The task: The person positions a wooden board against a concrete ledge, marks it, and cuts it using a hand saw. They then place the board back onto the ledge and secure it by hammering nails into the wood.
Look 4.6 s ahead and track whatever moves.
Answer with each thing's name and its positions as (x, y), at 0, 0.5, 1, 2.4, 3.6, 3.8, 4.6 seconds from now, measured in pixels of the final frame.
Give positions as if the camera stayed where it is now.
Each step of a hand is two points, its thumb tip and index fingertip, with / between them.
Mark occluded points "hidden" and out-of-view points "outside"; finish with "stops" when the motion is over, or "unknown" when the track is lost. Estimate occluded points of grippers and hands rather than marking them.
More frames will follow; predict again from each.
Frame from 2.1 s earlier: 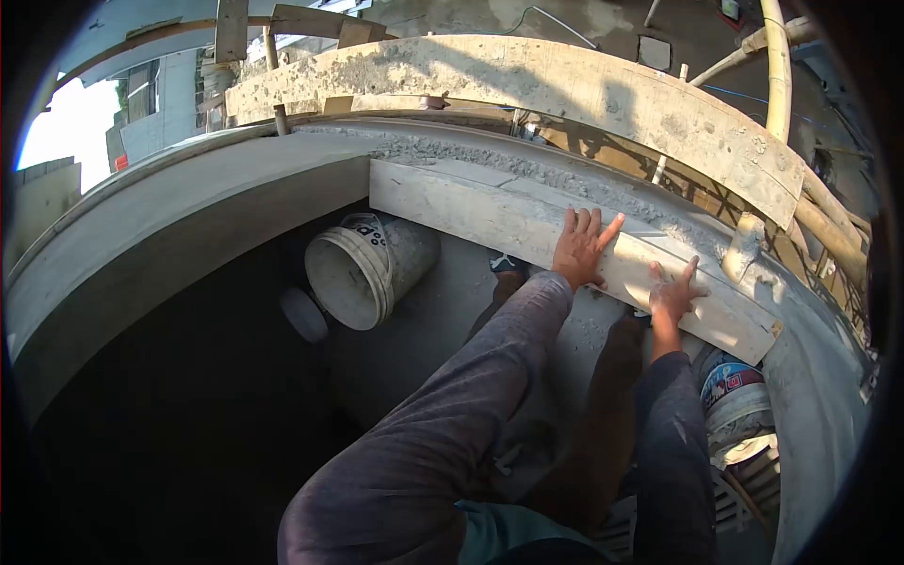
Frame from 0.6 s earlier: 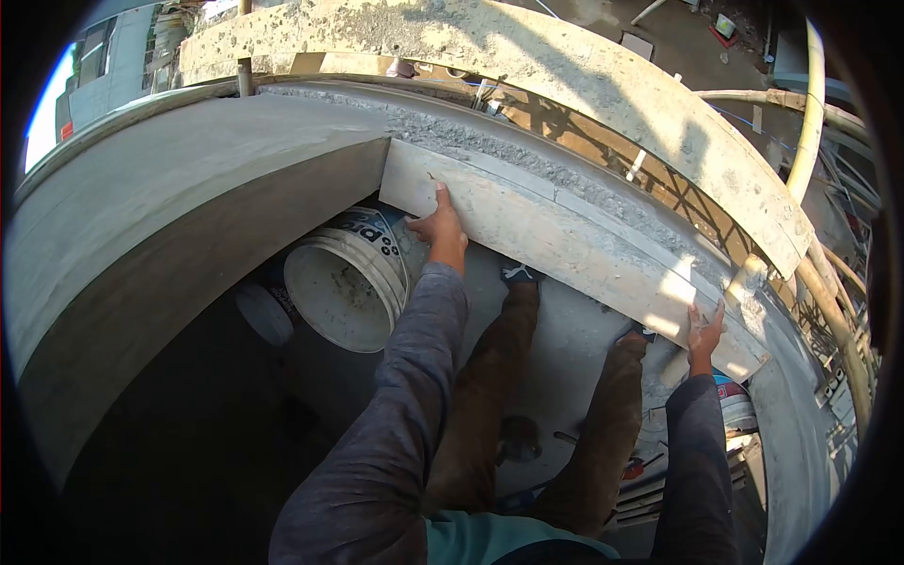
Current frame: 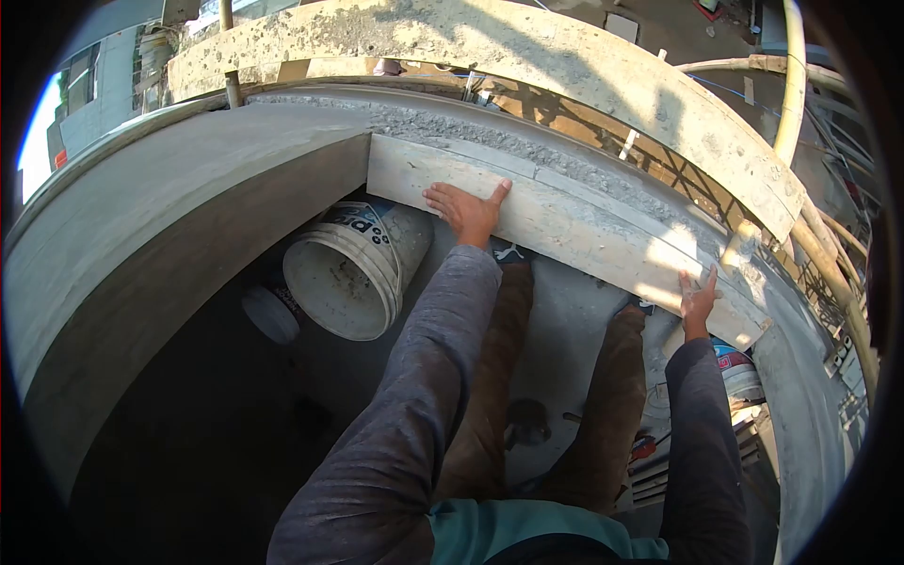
pale wooden board: (572, 229) (640, 262) (644, 245) (689, 306) (693, 295) (678, 295) (670, 279)
claw hammer with green handle: hidden hidden hidden (587, 426) (588, 511) (627, 529) (648, 320)
left hand: (506, 180)/(432, 185) (595, 256)/(556, 201) (574, 241)/(537, 186) (698, 313)/(716, 284) (697, 301)/(708, 274) (700, 297)/(703, 274) (701, 273)/(694, 261)
right hand: (681, 269)/(711, 258) (687, 274)/(730, 277) (480, 505)/(476, 485) (550, 424)/(559, 424) (587, 496)/(587, 492) (627, 517)/(632, 513) (646, 335)/(646, 339)

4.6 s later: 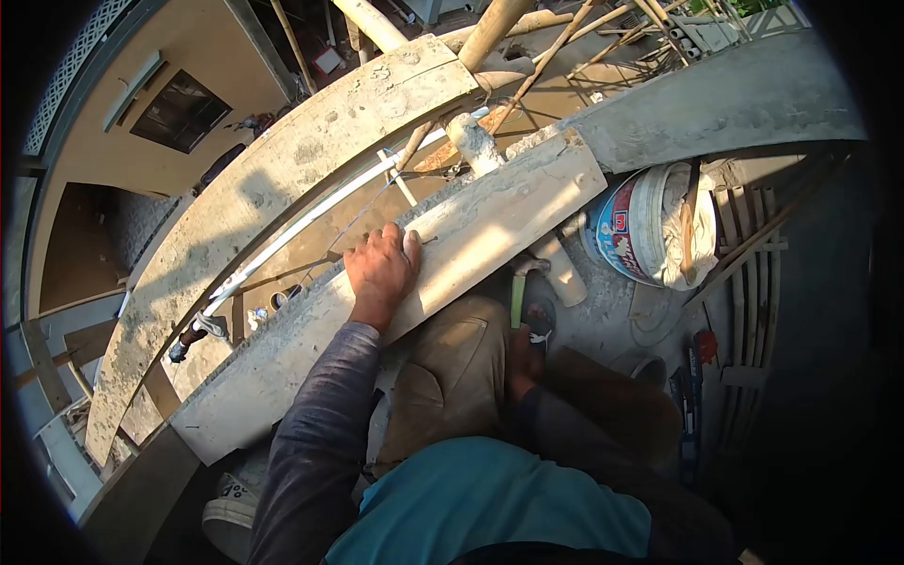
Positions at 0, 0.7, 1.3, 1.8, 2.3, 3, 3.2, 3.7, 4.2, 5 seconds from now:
pale wooden board: (395, 282) (357, 308) (365, 310) (405, 263) (411, 262) (399, 268) (400, 267) (396, 270) (396, 273) (372, 290)
claw hammer with green handle: (517, 308) hidden hidden hidden hidden (605, 287) (594, 279) (594, 266) (610, 269) (530, 289)
left hand: (410, 233)/(393, 236) (402, 229)/(393, 237) (405, 230)/(396, 231) (429, 245)/(425, 234) (430, 242)/(412, 209) (428, 240)/(411, 209) (428, 242)/(412, 210) (428, 242)/(412, 211) (427, 240)/(412, 210) (438, 257)/(399, 230)
right hand: (521, 324)/(529, 325) (425, 245)/(426, 241) (423, 247)/(420, 243) (517, 318)/(522, 314) (504, 329)/(505, 326) (596, 289)/(586, 287) (594, 271)/(585, 269) (592, 255)/(582, 253) (605, 267)/(590, 266) (509, 310)/(515, 314)

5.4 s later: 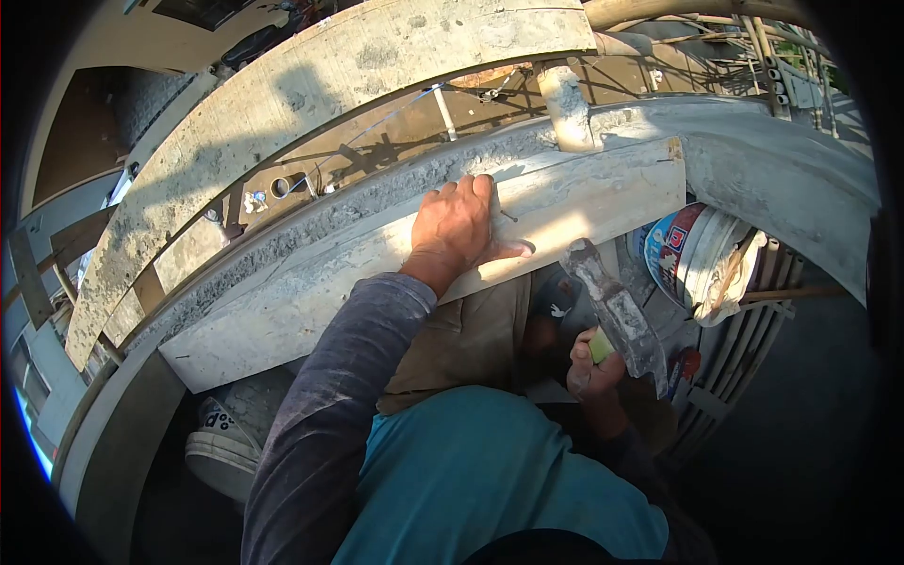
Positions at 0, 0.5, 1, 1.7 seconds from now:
claw hammer with green handle: (603, 336) (598, 341) (556, 293) (559, 305)
right hand: (575, 339)/(582, 329) (565, 332)/(570, 328) (548, 315)/(560, 314) (540, 310)/(551, 308)

